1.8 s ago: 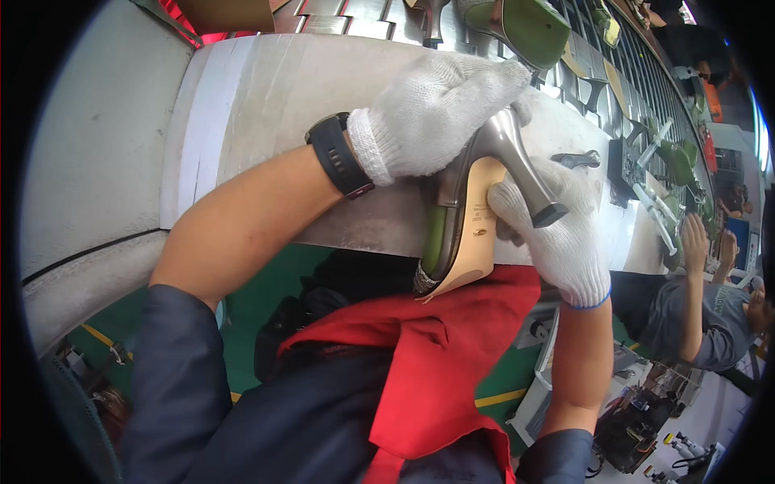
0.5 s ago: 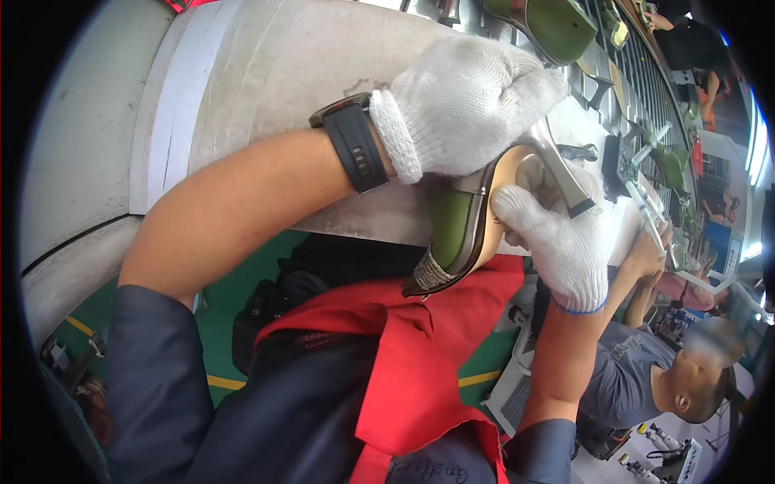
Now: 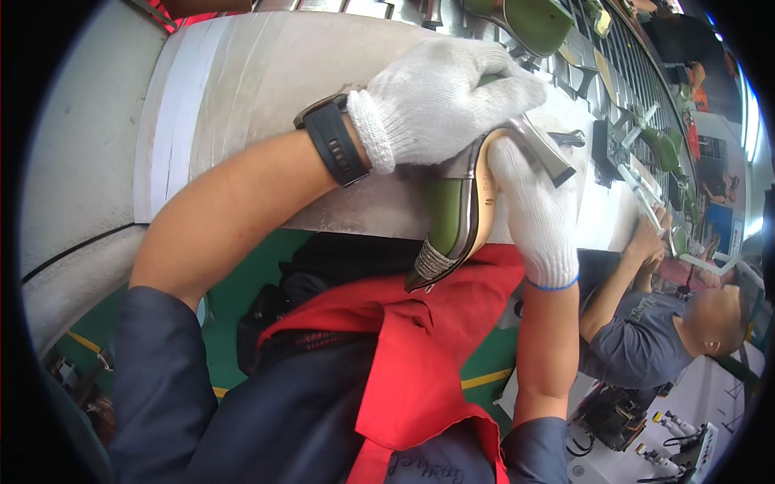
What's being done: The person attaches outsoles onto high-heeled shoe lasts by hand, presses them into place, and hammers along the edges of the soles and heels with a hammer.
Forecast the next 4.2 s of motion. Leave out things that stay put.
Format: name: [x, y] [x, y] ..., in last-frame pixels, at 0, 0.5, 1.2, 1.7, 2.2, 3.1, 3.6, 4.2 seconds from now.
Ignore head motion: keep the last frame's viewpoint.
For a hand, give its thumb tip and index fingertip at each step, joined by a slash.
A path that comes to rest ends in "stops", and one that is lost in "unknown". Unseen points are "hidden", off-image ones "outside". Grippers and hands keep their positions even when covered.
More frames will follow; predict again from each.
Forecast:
green lasted shoe with silver high heel and rhinestone strap: [466, 188] [472, 184] [406, 164] [401, 173] [418, 185] [432, 302] [431, 297] [429, 156]
left hand: [528, 87]/[522, 84] [531, 108]/[517, 91] [374, 223]/[377, 140] [365, 234]/[392, 153] [390, 272]/[380, 173] [428, 310]/[424, 270] [433, 304]/[428, 265] [403, 190]/[439, 89]
right hand: [485, 152]/[495, 129] [473, 177]/[484, 128] [439, 184]/[444, 93] [402, 209]/[421, 97] [445, 266]/[443, 214] [403, 351]/[394, 300] [396, 366]/[385, 305] [437, 236]/[432, 209]

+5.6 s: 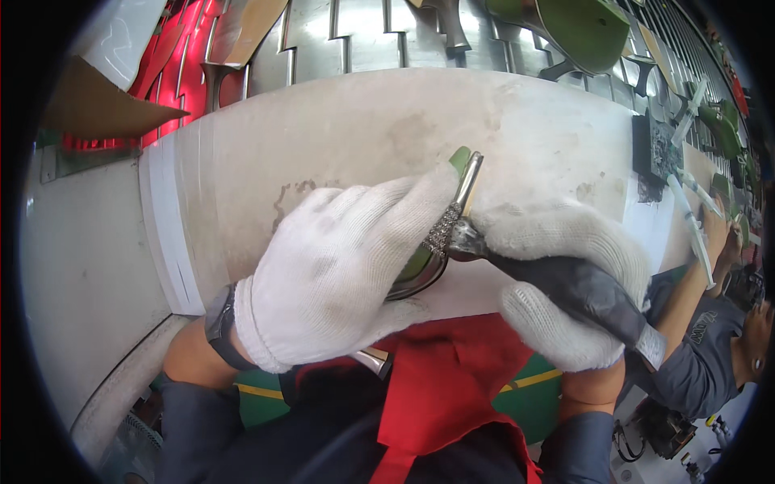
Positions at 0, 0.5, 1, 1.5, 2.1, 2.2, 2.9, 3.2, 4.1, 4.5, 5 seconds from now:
green lasted shoe with silver high heel and rhinestone strap: [421, 257] [418, 258] [412, 255] [410, 259] [362, 257] [371, 263] [368, 268] [365, 260] [421, 251] [409, 237] [390, 404]
black cobbler's hammer: [563, 284] [566, 268] [564, 217] [479, 371] [437, 396] [433, 387] [390, 395] [394, 399] [542, 329] [575, 164] [598, 414]
left hand: [414, 305]/[446, 176] [406, 335]/[436, 164] [393, 331]/[423, 159] [396, 310]/[424, 167] [356, 281]/[385, 170] [349, 253]/[376, 188] [364, 264]/[380, 191] [362, 253]/[382, 188] [422, 273]/[420, 180] [418, 261]/[411, 164] [453, 390]/[543, 400]
right hand: [503, 294]/[497, 226] [507, 271]/[511, 219] [513, 223]/[495, 179] [437, 333]/[447, 306] [394, 352]/[407, 330] [400, 345]/[408, 327] [362, 360]/[345, 339] [365, 347]/[355, 333] [482, 323]/[492, 268] [536, 133]/[509, 117] [564, 412]/[573, 333]

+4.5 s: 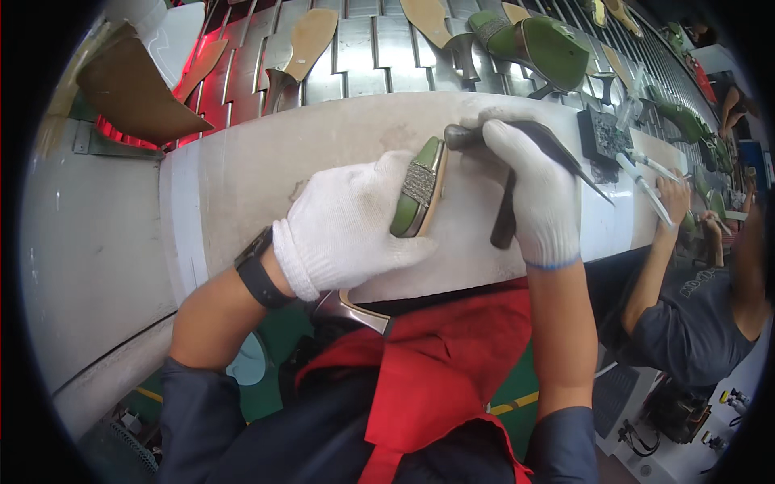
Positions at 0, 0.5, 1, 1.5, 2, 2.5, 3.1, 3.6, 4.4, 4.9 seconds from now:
green lasted shoe with silver high heel and rhinestone strap: [409, 215] [420, 243] [360, 263] [329, 231] [326, 230] [323, 230] [328, 228] [317, 231] [336, 248] [339, 249]
black cobbler's hammer: [527, 145] [586, 296] [599, 364] [475, 328] [477, 289] [460, 375] [472, 326] [429, 197] [431, 179] [408, 165]
left hand: [418, 234]/[408, 160] [461, 269]/[498, 159] [454, 317]/[494, 250] [387, 296]/[369, 262] [381, 292]/[365, 269] [370, 291]/[367, 268] [375, 292]/[372, 275] [383, 300]/[359, 289] [343, 299]/[304, 165] [340, 291]/[304, 171]
right hand: [495, 127]/[476, 120] [553, 286]/[541, 233] [529, 409]/[561, 299] [438, 329]/[441, 298] [426, 314]/[416, 268] [407, 367]/[397, 347] [417, 346]/[443, 298] [377, 229]/[387, 211] [405, 134]/[416, 137] [406, 99]/[403, 126]

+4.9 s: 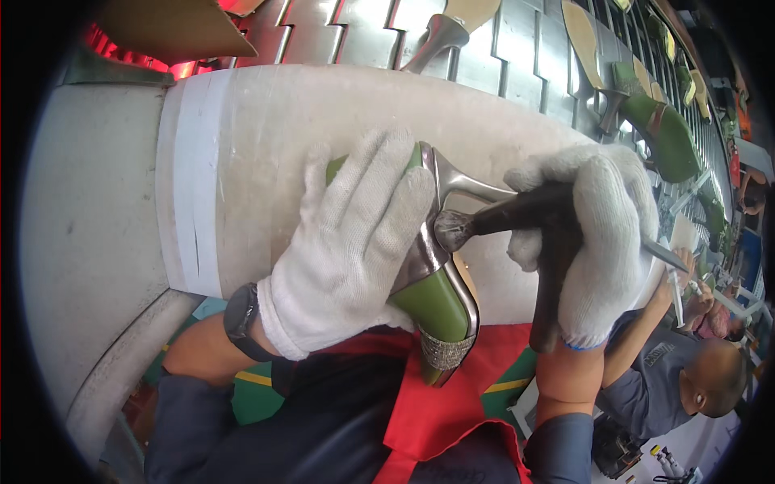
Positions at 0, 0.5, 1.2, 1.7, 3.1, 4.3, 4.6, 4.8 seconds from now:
green lasted shoe with silver high heel and rhinestone strap: [421, 260] [425, 246] [357, 73] outside outside stops
black cobbler's hammer: [551, 218] [559, 224] [583, 206] stops
green shoe last with rhinestone-strap upper: [708, 204] [708, 204] [708, 204] [708, 204] [708, 204] hidden [718, 81] [464, 196]
tan outsole with high heel: hidden hidden hidden [726, 222] [675, 149] hidden [750, 154] [551, 192]
small white number sticker: hidden hidden hidden hidden hidden [484, 89] [433, 75] [400, 385]
left hand: [392, 291]/[425, 168] [395, 287]/[425, 157] [385, 7]/[411, 20] outside [476, 146]/[493, 136] [494, 107]/[503, 97] [462, 145]/[459, 64] [441, 403]/[481, 374]
right hand: [595, 163]/[555, 167] [590, 180]/[551, 176] [613, 240]/[627, 211] [606, 236]/[618, 217] [687, 166]/[692, 157] unknown

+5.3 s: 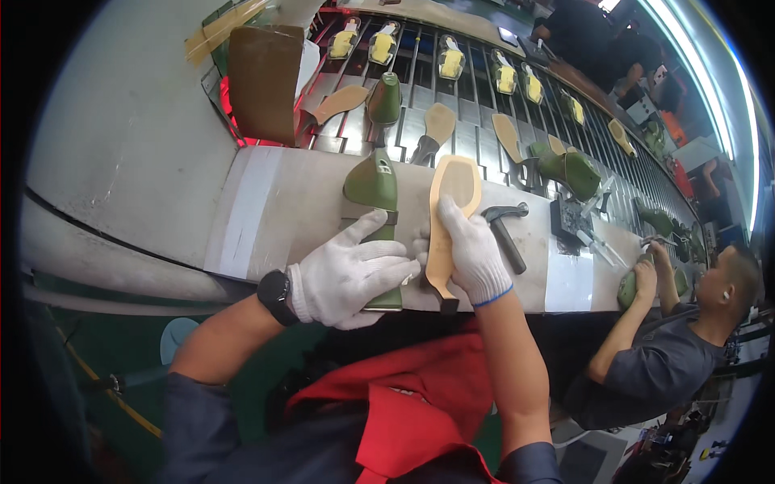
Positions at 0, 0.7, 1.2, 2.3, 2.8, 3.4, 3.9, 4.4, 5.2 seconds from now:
green shoe last with rhinestone-strap upper: [377, 224] [360, 221] [354, 212] [401, 204] [397, 207] [385, 235] [400, 237] [404, 194] [376, 253]
tan outsole with high heel: [451, 218] [436, 205] [442, 233] [417, 270] [411, 276] [447, 263] [469, 246] [440, 263] [343, 333]
small white number sticker: hidden hidden hidden [427, 164] [428, 167] [448, 140] [450, 119] [409, 142] [290, 228]
left hand: [388, 298]/[414, 258] [378, 293]/[391, 271] [371, 285]/[387, 255] [422, 303]/[451, 180] [420, 236]/[448, 181] [400, 121]/[466, 156] [445, 140]/[478, 135] [409, 211]/[450, 158] [331, 265]/[334, 243]
right hand: [444, 197]/[424, 215] [435, 207]/[419, 235] [445, 279]/[448, 276] [411, 288]/[388, 300] [408, 289]/[388, 297] [453, 263]/[421, 242] [473, 228]/[442, 213] [453, 267]/[427, 254] [351, 340]/[363, 330]

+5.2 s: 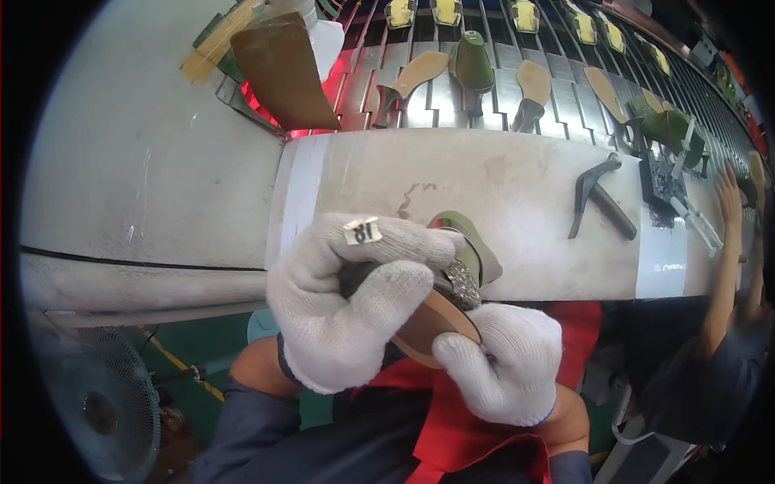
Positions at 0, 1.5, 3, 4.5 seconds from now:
green shoe last with rhinestone-strap upper: [458, 260] [464, 182] [455, 242] [476, 270]
tan outsole with high heel: [430, 329] [426, 186] [471, 257] [509, 268]
small white number sticker: [362, 232] hidden [489, 163] hidden
left hand: [409, 271]/[414, 241] [413, 64]/[459, 50] [425, 131]/[499, 185] [518, 158]/[522, 160]
right hand: [437, 337]/[451, 325] [446, 223]/[466, 226] [476, 249]/[478, 213] [507, 208]/[522, 189]

